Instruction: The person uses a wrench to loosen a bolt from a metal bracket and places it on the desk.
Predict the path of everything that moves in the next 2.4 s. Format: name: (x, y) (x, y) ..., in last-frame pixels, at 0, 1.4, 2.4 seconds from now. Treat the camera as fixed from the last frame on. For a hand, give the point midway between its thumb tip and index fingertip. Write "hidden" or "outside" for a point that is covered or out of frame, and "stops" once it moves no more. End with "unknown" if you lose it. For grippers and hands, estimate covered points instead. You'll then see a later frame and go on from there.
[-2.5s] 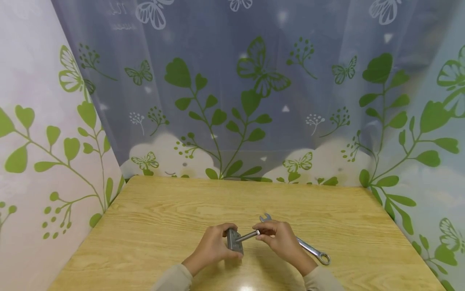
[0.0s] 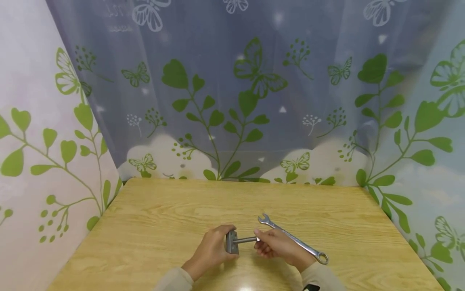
long silver bolt: (247, 240) (255, 248) (257, 243)

